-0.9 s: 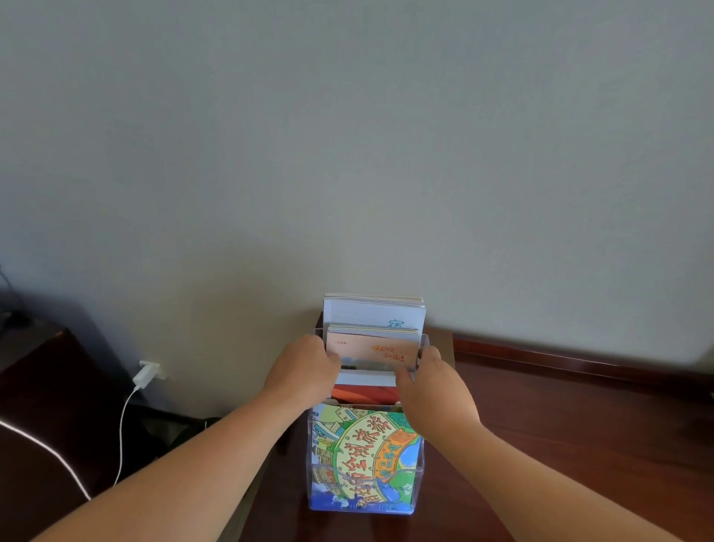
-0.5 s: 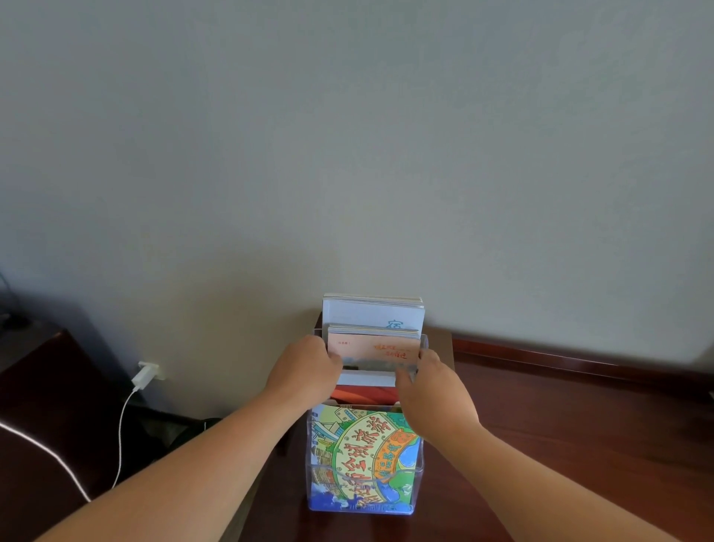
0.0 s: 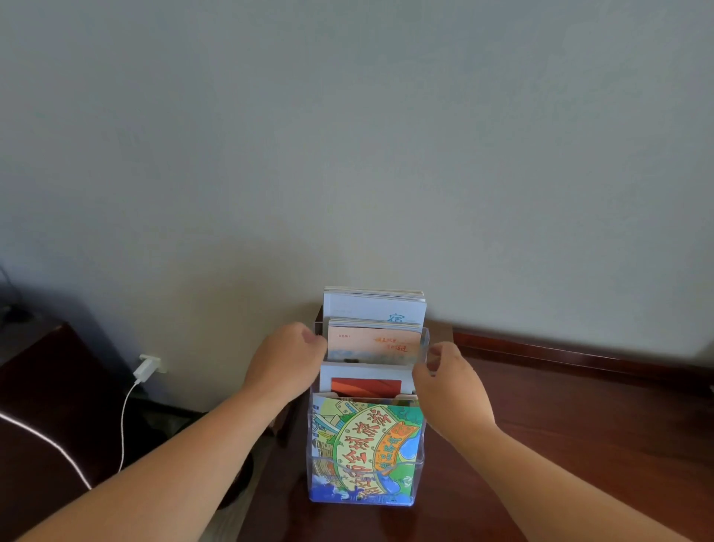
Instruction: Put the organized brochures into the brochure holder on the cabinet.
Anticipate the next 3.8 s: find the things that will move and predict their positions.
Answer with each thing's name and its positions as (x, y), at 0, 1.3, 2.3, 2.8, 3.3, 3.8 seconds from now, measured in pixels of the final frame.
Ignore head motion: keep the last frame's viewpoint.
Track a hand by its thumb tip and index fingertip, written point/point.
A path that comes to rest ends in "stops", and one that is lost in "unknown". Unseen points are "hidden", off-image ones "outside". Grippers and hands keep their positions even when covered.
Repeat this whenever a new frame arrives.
clear acrylic brochure holder with brochures: (367, 409) (425, 417) (629, 358) (616, 338) stops
left hand: (312, 336)/(312, 353) (371, 367)/(386, 380) (561, 309)/(558, 328) (555, 294)/(553, 312) (557, 296)/(548, 313) (558, 307)/(547, 322)
right hand: (417, 362)/(425, 348) (490, 386)/(461, 401) (673, 330)/(648, 347) (660, 317)/(637, 333) (657, 313)/(634, 329) (657, 319)/(634, 336)

